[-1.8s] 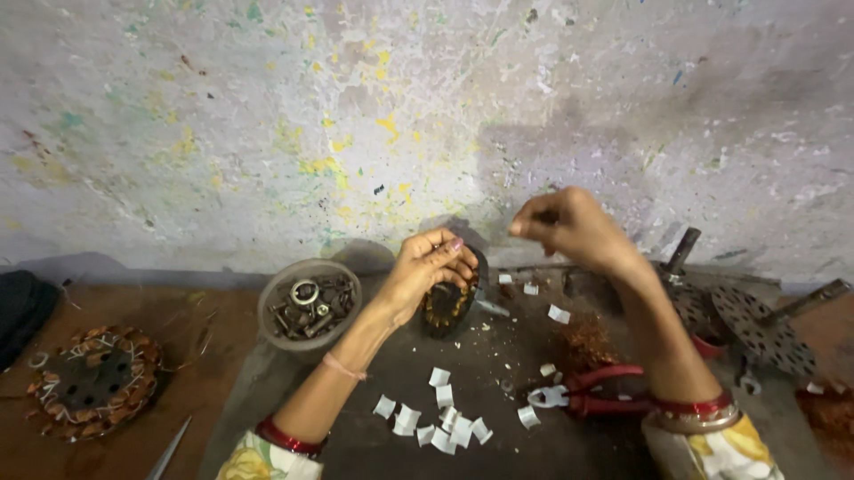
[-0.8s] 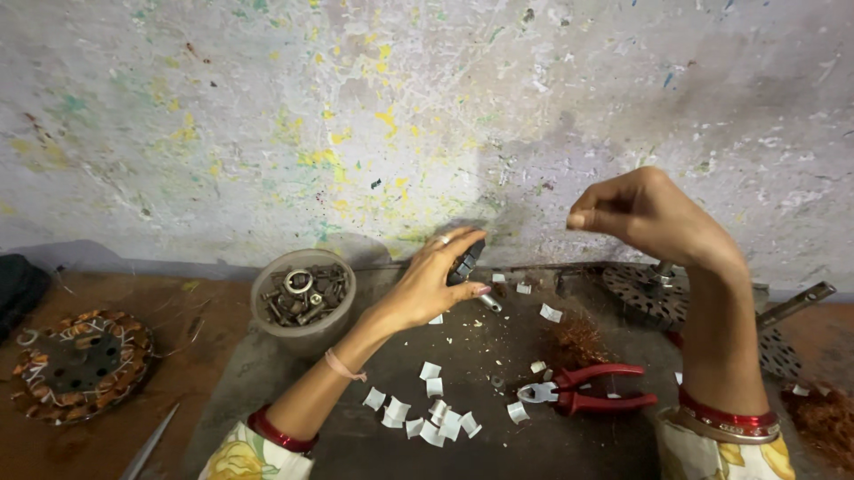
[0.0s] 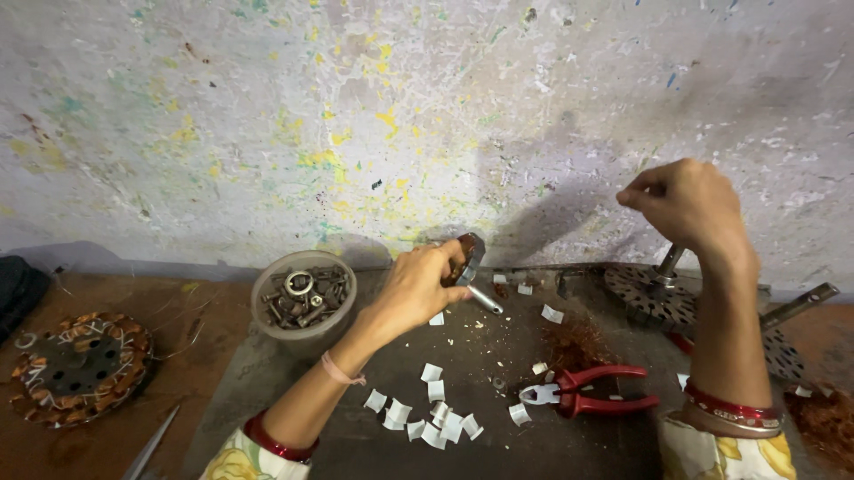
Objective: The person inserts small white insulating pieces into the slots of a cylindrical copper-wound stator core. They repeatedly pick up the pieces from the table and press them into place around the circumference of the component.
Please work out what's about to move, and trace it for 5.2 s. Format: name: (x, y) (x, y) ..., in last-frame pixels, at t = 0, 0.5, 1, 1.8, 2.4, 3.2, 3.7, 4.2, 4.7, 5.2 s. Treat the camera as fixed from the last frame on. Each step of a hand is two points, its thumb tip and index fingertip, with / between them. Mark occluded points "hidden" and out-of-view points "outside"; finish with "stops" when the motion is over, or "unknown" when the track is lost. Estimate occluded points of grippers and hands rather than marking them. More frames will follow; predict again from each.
copper-wound stator core with shaft: (456, 272) (459, 301) (459, 301) (457, 301) (461, 296) (462, 297) (459, 302) stops
left hand: (468, 296)/(457, 264) (485, 350)/(494, 261) (487, 340)/(491, 271) (486, 338)/(479, 254) (486, 339)/(482, 254) (485, 342)/(485, 252) (480, 339)/(499, 295) (478, 344)/(497, 287) stops
right hand: (623, 201)/(631, 199) (604, 220)/(611, 215) (629, 233)/(632, 222) (509, 297)/(506, 284) (497, 309)/(497, 297) (525, 294)/(525, 295) (534, 293)/(533, 293) (516, 307)/(511, 304) (501, 323)/(504, 305) (529, 297)/(523, 291)

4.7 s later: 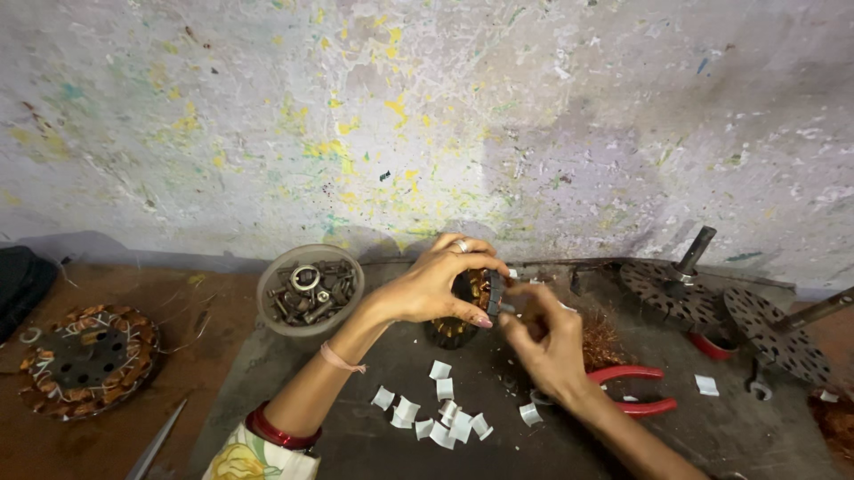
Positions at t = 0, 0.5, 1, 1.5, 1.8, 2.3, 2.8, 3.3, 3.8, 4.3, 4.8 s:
left hand: (486, 332)/(504, 275) (489, 332)/(505, 276) (486, 338)/(512, 277) (489, 332)/(482, 299) (487, 328)/(486, 296) (491, 315)/(495, 307) (506, 312)/(514, 307) (471, 340)/(507, 277) stops
right hand: (509, 314)/(512, 296) (539, 288)/(532, 282) (509, 318)/(503, 310) (523, 306)/(517, 301) (532, 303)/(525, 302) (523, 305)/(517, 300) (495, 324)/(495, 312) (521, 317)/(517, 314) (518, 318)/(513, 319) (551, 306)/(541, 303) (527, 301)/(529, 293)

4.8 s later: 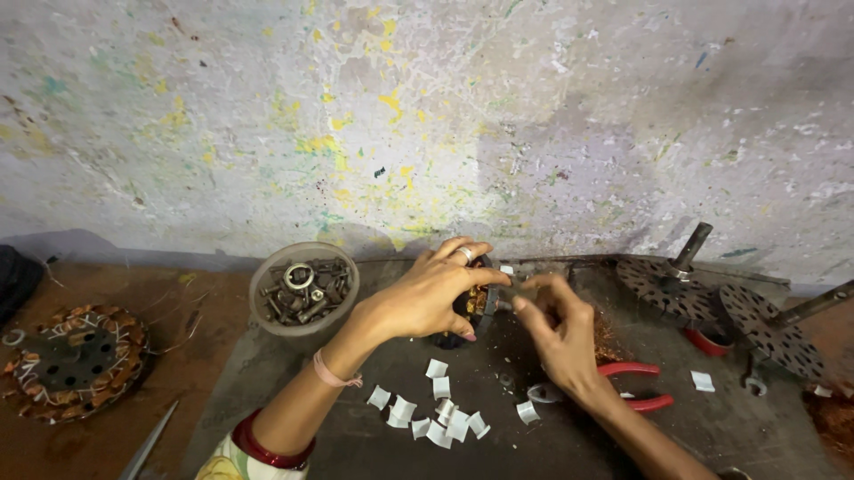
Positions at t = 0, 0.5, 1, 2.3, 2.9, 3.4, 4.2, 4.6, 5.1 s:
left hand: (469, 342)/(505, 278) (481, 329)/(501, 290) (484, 326)/(502, 289) (496, 345)/(498, 331) (487, 298)/(495, 276) (497, 305)/(496, 292) (501, 282)/(495, 283) (518, 316)/(514, 305) (478, 322)/(488, 266)
right hand: (523, 301)/(524, 292) (520, 301)/(518, 295) (529, 298)/(528, 295) (497, 331)/(499, 325) (532, 304)/(524, 310) (563, 291)/(557, 290) (528, 298)/(523, 298) (507, 313)/(505, 296) (508, 303)/(507, 304)

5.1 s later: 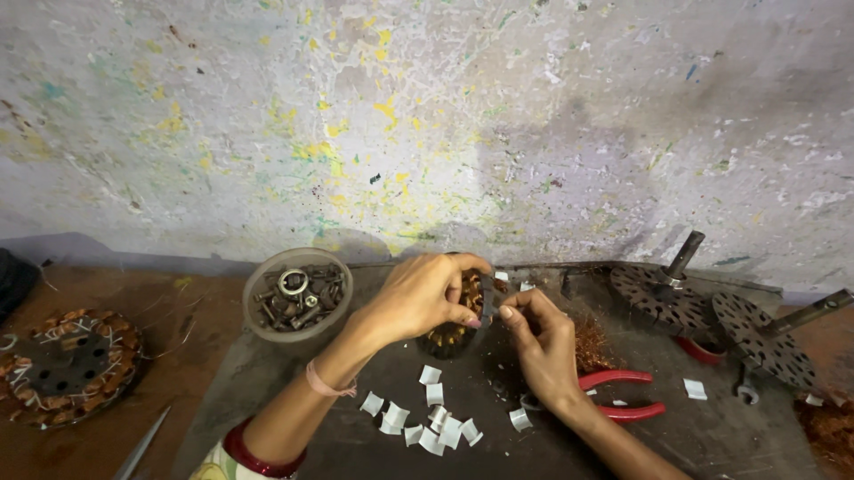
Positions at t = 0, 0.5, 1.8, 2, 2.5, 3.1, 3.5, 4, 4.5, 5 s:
left hand: (474, 328)/(484, 272) (481, 340)/(491, 281) (479, 326)/(480, 319) (473, 311)/(471, 302) (473, 319)/(474, 313) (514, 327)/(517, 317) (483, 305)/(485, 292) (486, 291)/(488, 285) stops
right hand: (504, 309)/(503, 310) (510, 309)/(510, 316) (486, 330)/(492, 304) (484, 333)/(490, 303) (483, 333)/(496, 299) (485, 334)/(492, 317) (488, 330)/(491, 322) (514, 306)/(514, 316) (506, 312)/(509, 317) (542, 286)/(536, 292)

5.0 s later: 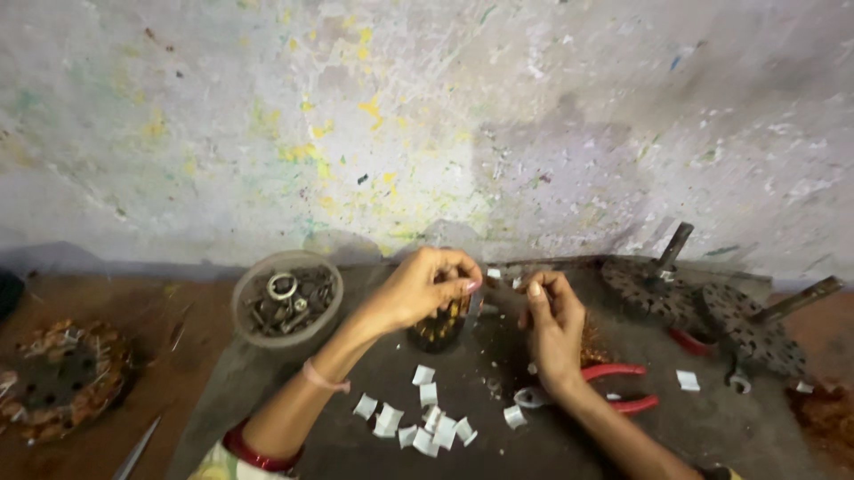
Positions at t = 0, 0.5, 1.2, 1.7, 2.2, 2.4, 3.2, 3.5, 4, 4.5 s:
left hand: (476, 286)/(477, 284) (480, 300)/(481, 294) (481, 312)/(486, 305) (482, 292)/(486, 281) (460, 347)/(487, 274) (461, 346)/(488, 273) (467, 339)/(487, 263) (471, 326)/(481, 286) (479, 343)/(489, 315) (471, 329)/(477, 300)
right hand: (533, 284)/(527, 290) (534, 298)/(531, 302) (497, 317)/(501, 303) (483, 326)/(483, 319) (488, 331)/(487, 329) (492, 330)/(488, 326) (494, 314)/(496, 294) (508, 305)/(509, 301) (504, 305)/(503, 307) (495, 309)/(494, 306)

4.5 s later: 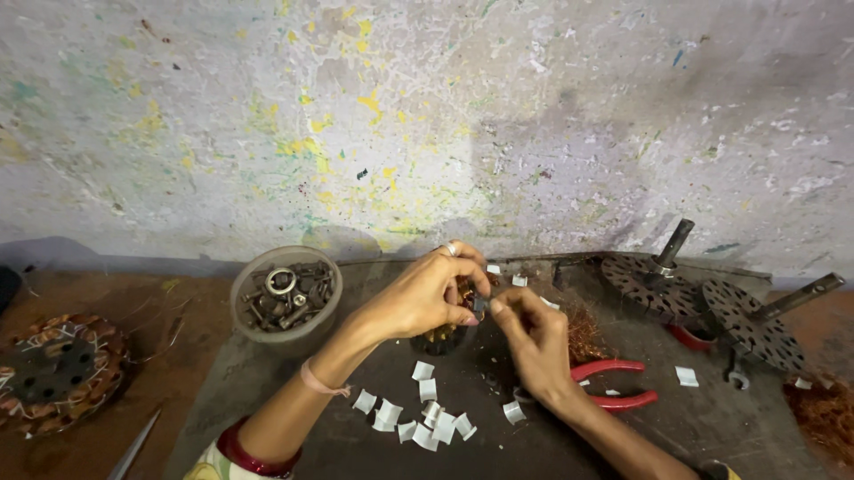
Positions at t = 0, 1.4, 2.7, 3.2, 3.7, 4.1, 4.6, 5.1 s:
left hand: (474, 325)/(480, 296) (484, 277)/(483, 268) (471, 306)/(480, 254) (471, 312)/(480, 256) (473, 308)/(482, 262) (470, 310)/(480, 261) (471, 327)/(473, 247) (475, 322)/(482, 258)
right hand: (497, 305)/(496, 302) (642, 264)/(617, 190) (501, 290)/(490, 248) (488, 278)/(486, 269) (489, 274)/(488, 268) (473, 288)/(465, 288) (462, 289)/(459, 289) (458, 276)/(454, 277)

